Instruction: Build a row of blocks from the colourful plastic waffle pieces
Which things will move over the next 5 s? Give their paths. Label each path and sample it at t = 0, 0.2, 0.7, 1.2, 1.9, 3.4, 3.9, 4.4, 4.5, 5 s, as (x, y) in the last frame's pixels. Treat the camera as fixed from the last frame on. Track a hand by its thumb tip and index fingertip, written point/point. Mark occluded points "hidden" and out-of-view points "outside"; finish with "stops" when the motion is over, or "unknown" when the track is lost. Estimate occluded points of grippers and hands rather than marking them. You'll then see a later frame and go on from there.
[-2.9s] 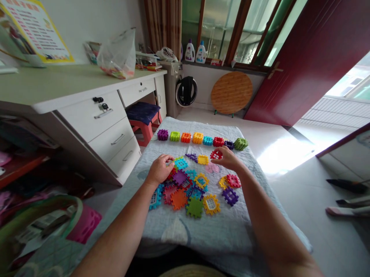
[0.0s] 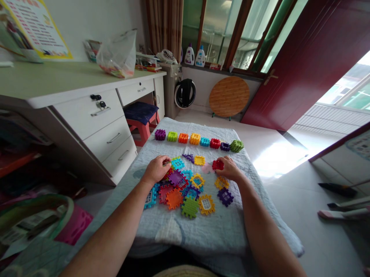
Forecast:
red open waffle square: (218, 165) (218, 165) (218, 140) stops
red waffle square: (219, 164) (218, 164) (218, 138) stops
solid yellow waffle square: (199, 161) (199, 161) (199, 161) (199, 161) (199, 161) (208, 165) stops
yellow waffle frame: (221, 183) (221, 183) (221, 183) (221, 183) (221, 183) (221, 183) (218, 182) (219, 174) (220, 176) (218, 169)
right hand: (217, 170)/(216, 164) (217, 171)/(217, 165) (217, 144)/(216, 137) (217, 144)/(215, 139) (216, 144)/(215, 139) (214, 167)/(213, 161) (216, 189)/(214, 178) (220, 179)/(216, 172) (222, 181)/(218, 173) (216, 175)/(216, 166)

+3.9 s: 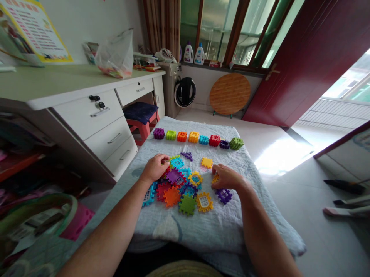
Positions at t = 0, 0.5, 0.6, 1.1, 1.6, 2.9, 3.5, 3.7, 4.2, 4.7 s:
solid yellow waffle square: (206, 162) (206, 162) (206, 162) (206, 162) (206, 162) (207, 163) (204, 152) (200, 142) (193, 131) (193, 133)
yellow waffle frame: (216, 179) (217, 171) (219, 174) (216, 167) (207, 160) (207, 161) (205, 150) (201, 140) (193, 130) (194, 132)
right hand: (214, 186)/(213, 176) (218, 176)/(215, 169) (220, 179)/(217, 171) (214, 172)/(215, 164) (203, 166)/(206, 158) (203, 167)/(208, 160) (205, 157)/(203, 148) (201, 146)/(201, 138) (193, 135)/(194, 129) (194, 137)/(196, 131)

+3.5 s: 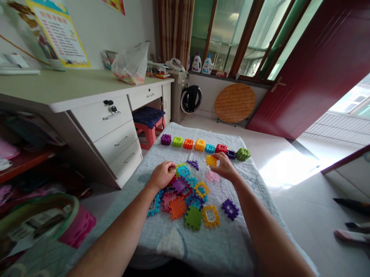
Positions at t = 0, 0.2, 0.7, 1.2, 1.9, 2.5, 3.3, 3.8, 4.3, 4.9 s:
solid yellow waffle square: (212, 162) (208, 151) (200, 140) (200, 141) stops
yellow waffle frame: (212, 160) (208, 149) (201, 138) stops
solid green waffle square: (194, 219) (194, 219) (194, 219) (194, 219) (194, 219) (194, 219) (194, 219) (194, 219) (202, 208) (218, 190)
solid orange waffle square: (177, 208) (177, 208) (177, 208) (177, 208) (177, 208) (177, 210) (194, 192) (203, 182) (203, 182) (207, 183)
solid violet waffle square: (179, 185) (179, 185) (179, 185) (179, 185) (179, 185) (177, 189) (195, 181) (209, 176) stops
solid red waffle square: (169, 201) (169, 201) (169, 201) (169, 201) (169, 201) (167, 203) (192, 179) (195, 182) stops
blue waffle window piece: (154, 205) (154, 205) (154, 205) (154, 205) (154, 205) (154, 205) (154, 205) (154, 203) (163, 200) (172, 197)
solid dark purple waffle square: hidden hidden hidden hidden hidden hidden (172, 190) (172, 190) (181, 187) (186, 169)
left hand: (175, 170)/(177, 169) (175, 170)/(177, 169) (175, 171)/(177, 169) (175, 171)/(177, 169) (174, 171)/(177, 169) (171, 167)/(174, 165) (166, 166)/(166, 162) (163, 216)/(167, 182) (179, 196)/(180, 180) (186, 174)/(182, 170)
right hand: (211, 166)/(210, 157) (208, 155)/(208, 147) (200, 144)/(202, 137) (201, 145)/(202, 139) (206, 160)/(204, 153) (173, 225)/(165, 200) (200, 191)/(194, 176) (203, 225)/(196, 186) (204, 214)/(201, 196) (220, 192)/(220, 193)

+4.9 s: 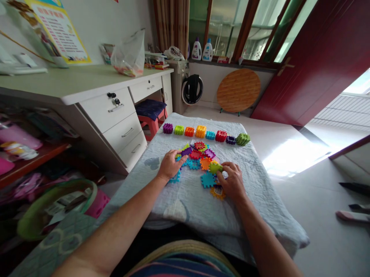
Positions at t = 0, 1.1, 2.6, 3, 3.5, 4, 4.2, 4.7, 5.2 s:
solid orange waffle square: (206, 163) hidden hidden hidden hidden (225, 164) stops
blue waffle window piece: (175, 176) (173, 173) (174, 174) (179, 171) (198, 165) (194, 164) stops
light blue waffle window piece: hidden (218, 157) (212, 164) (210, 162) (212, 158) (203, 166) stops
solid dark purple waffle square: (186, 152) (178, 154) stops
left hand: (187, 156)/(183, 154) (177, 157)/(174, 152) (174, 182)/(181, 169) (177, 177)/(186, 163) (198, 168)/(203, 152) (175, 151)/(177, 146) (177, 153)/(179, 149) stops
right hand: (218, 171)/(218, 172) (219, 158)/(218, 160) (210, 168)/(211, 158) (212, 168)/(207, 156) (212, 163)/(210, 152) (201, 171)/(199, 159) (199, 171)/(199, 159) stops

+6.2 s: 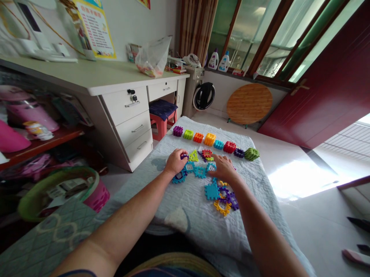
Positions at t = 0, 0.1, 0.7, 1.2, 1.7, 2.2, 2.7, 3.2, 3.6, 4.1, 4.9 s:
light blue waffle window piece: (211, 167) (210, 167) (222, 141) (218, 142) stops
solid blue waffle square: (212, 192) (212, 192) (212, 192) (212, 192) (212, 192) (212, 192) (212, 192) (211, 190) (211, 182) (207, 169) (207, 169)
right hand: (210, 172)/(210, 156) (210, 172)/(209, 159) (221, 147)/(222, 136) (219, 145)/(218, 135) (218, 145)/(218, 134) (213, 172)/(210, 163) (207, 176)/(204, 165) (211, 202)/(208, 185) (209, 191)/(206, 177) (203, 176)/(205, 163) (205, 176)/(205, 162)

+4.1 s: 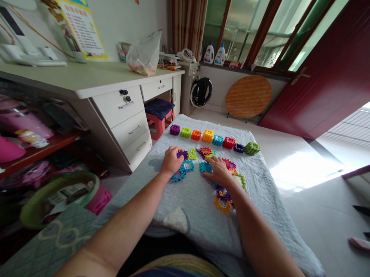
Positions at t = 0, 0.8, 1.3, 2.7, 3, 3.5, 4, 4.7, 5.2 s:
blue waffle window piece: (205, 168) (205, 168) (205, 169) (204, 169) (205, 169) (204, 168) (203, 168) (218, 145) (219, 136)
solid blue waffle square: (206, 167) (206, 167) (205, 167) (205, 167) (205, 167) (205, 167) (203, 167) (218, 144) (219, 135)
right hand: (202, 174)/(203, 160) (204, 174)/(203, 160) (205, 174)/(203, 161) (203, 175)/(202, 162) (203, 174)/(203, 163) (202, 174)/(202, 163) (202, 173)/(202, 162) (217, 149)/(217, 140) (219, 140)/(219, 133)

